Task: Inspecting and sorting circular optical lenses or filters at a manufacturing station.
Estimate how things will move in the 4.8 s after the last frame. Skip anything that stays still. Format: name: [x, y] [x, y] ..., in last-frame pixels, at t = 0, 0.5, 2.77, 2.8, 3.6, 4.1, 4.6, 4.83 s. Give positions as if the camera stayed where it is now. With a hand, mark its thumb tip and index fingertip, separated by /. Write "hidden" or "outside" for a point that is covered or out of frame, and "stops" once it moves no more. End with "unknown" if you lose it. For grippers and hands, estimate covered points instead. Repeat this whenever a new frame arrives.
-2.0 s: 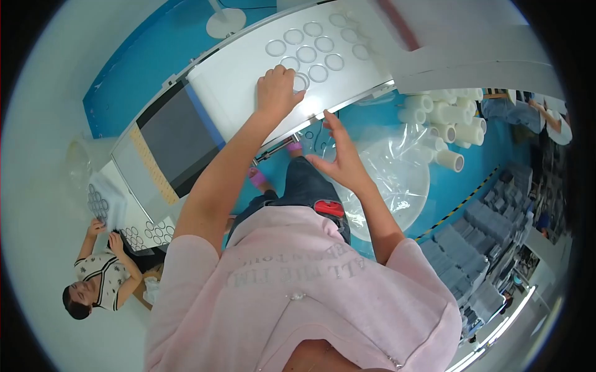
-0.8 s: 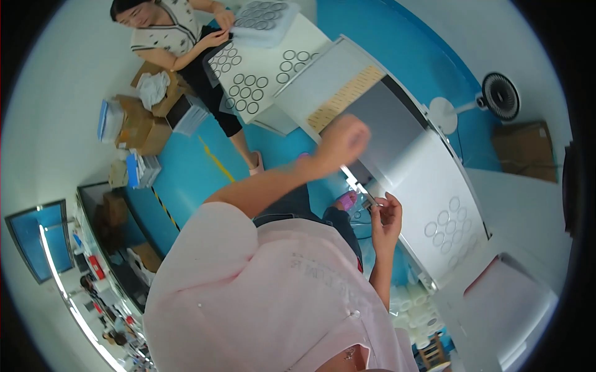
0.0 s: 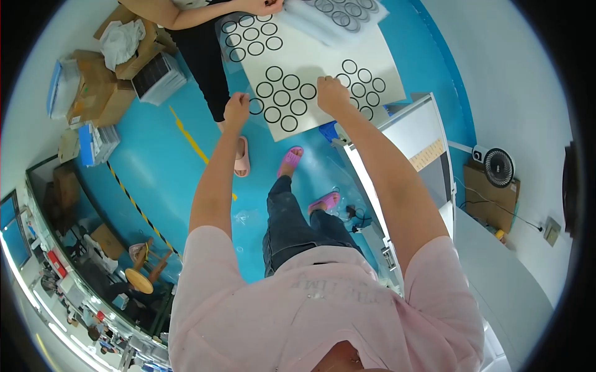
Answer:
clear sheet of nine black rings: [282, 99] [259, 102] [431, 235] [430, 235] [431, 236] [433, 239] [438, 247] [438, 253]
left hand: [247, 93]/[244, 96] [233, 99]/[237, 106] [424, 205]/[418, 200] [424, 205]/[419, 200] [417, 240]/[431, 235] stops
right hand: [324, 94]/[323, 87] [326, 91]/[326, 80] [430, 238]/[424, 242] [430, 237]/[424, 241] [430, 235]/[425, 240] [429, 236]/[425, 238] [426, 241]/[427, 244] [430, 244]/[431, 246]

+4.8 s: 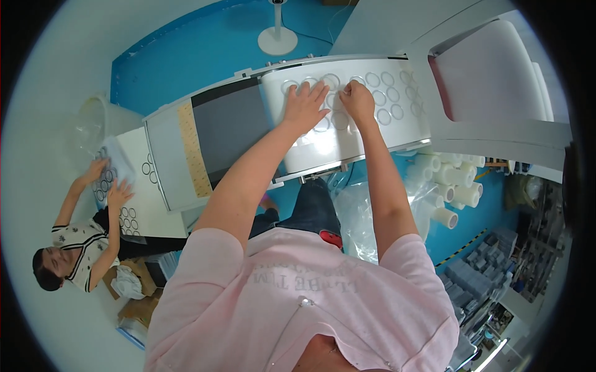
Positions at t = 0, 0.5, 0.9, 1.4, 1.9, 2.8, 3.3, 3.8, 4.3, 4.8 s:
clear sheet of nine black rings: [150, 167] [150, 167] [150, 167] [150, 167] [150, 167] [150, 167] [144, 174] [88, 199] [210, 113] [218, 166]
transparent backing film: [333, 100] [322, 98] [324, 115] [330, 136] [423, 214] hidden hidden hidden hidden hidden
left hand: [325, 109]/[326, 88] [311, 114]/[309, 96] [302, 126]/[305, 113] [310, 145]/[310, 135] [216, 197]/[214, 206] [164, 187]/[162, 189] [143, 181]/[144, 181] [121, 183]/[115, 185] [214, 139]/[205, 120] [181, 141]/[224, 114]
right hand: [342, 93]/[347, 92] [337, 107]/[336, 105] [343, 125]/[336, 119] [352, 156]/[343, 147] [443, 210]/[456, 201] [329, 201]/[324, 183] [297, 204]/[286, 187] [103, 169]/[115, 148] [186, 90]/[200, 79] [241, 218]/[232, 217]

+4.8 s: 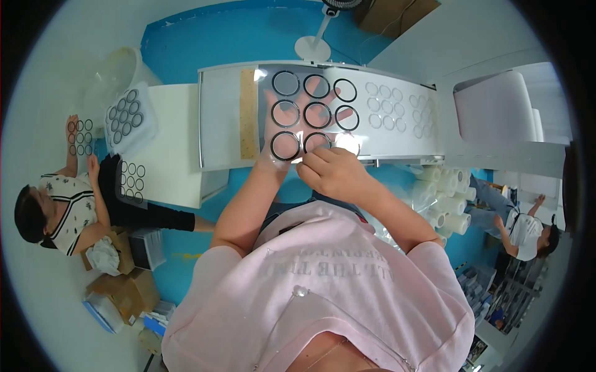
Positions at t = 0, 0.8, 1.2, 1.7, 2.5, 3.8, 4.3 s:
clear sheet of nine black rings: [315, 114] [316, 130] [318, 127] [314, 135] [354, 117] [350, 104] [350, 105]
left hand: [270, 87]/[321, 78] [277, 97]/[320, 91] [273, 97]/[306, 87] [297, 127]/[299, 117] [315, 122]/[308, 122] [325, 97]/[318, 101] [326, 101]/[318, 98]
right hand: [312, 173]/[307, 168] [309, 191]/[306, 183] [330, 185]/[328, 175] [355, 152]/[361, 149] [383, 125]/[392, 126] [372, 107]/[377, 114] [370, 108]/[376, 111]

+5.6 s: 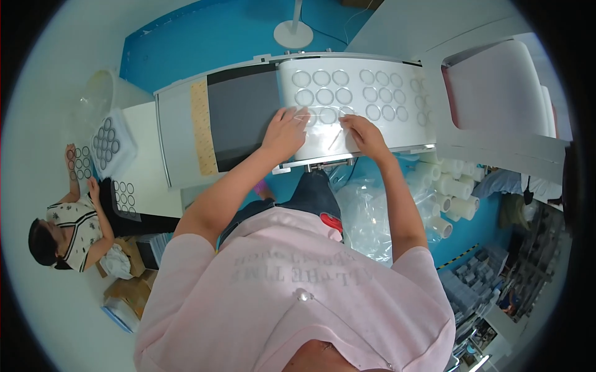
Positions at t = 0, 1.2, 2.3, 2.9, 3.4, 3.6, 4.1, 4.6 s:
clear sheet of nine black rings: [124, 197] [124, 197] [167, 184] [236, 153] [251, 155] [251, 155] [248, 146] [238, 150]
left hand: [303, 132]/[308, 115] [155, 221]/[162, 221] [129, 233]/[132, 234] [172, 181]/[175, 182] [181, 177]/[185, 178] [181, 175]/[186, 175] [175, 167]/[178, 168] [159, 173]/[164, 169]
right hand: [350, 129]/[343, 121] [290, 202]/[286, 191] [224, 148]/[207, 174] [291, 133]/[278, 143] [309, 143]/[295, 152] [309, 143]/[296, 151] [310, 142]/[295, 147] [291, 147]/[292, 138]

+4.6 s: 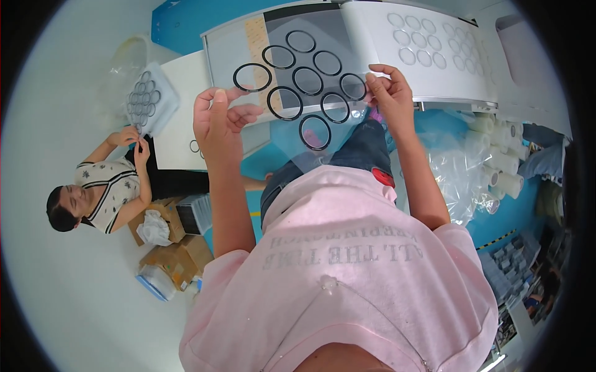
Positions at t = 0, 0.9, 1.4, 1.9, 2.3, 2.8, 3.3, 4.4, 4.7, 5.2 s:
clear sheet of nine black rings: [306, 84] [338, 58] [359, 55] [371, 45] [391, 31] [370, 42] [377, 40] [379, 36] [389, 39] [389, 39]
transparent backing film: hidden hidden hidden hidden hidden hidden hidden hidden [371, 30] [387, 61]
left hand: [218, 93]/[224, 92] [296, 72]/[292, 70] [308, 63]/[307, 66] [325, 52]/[307, 44] [342, 63]/[333, 56] [324, 45]/[318, 47] [345, 40]/[336, 45] [377, 48]/[376, 30] [366, 50]/[362, 32] [365, 73]/[368, 56]
right hand: [371, 76]/[369, 69] [385, 43]/[394, 46] [417, 45]/[423, 53] [419, 59]/[431, 58] [410, 51]/[427, 23] [399, 50]/[400, 57] [398, 32]/[405, 36] [389, 37]/[391, 33] [392, 48]/[390, 44] [411, 67]/[402, 60]

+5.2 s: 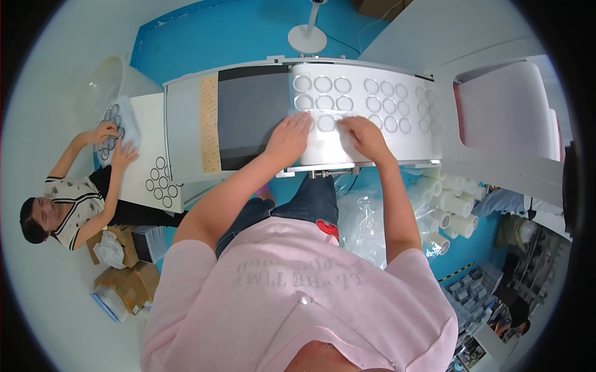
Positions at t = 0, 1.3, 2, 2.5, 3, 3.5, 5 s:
clear sheet of nine black rings: [162, 182] [162, 182] [160, 185] [157, 187] [137, 211] [199, 193] [245, 154]
transparent backing film: [326, 126] [310, 155] hidden hidden hidden hidden hidden
left hand: [303, 137]/[309, 120] [249, 203]/[244, 203] [169, 201]/[170, 203] [154, 205]/[157, 203] [120, 217]/[129, 217] [183, 156]/[192, 142] [238, 133]/[205, 119]
right hand: [349, 131]/[341, 124] [334, 177]/[332, 172] [408, 217]/[416, 205] [306, 204]/[303, 192] [220, 198]/[218, 166] [259, 189]/[258, 189] [290, 149]/[298, 152]

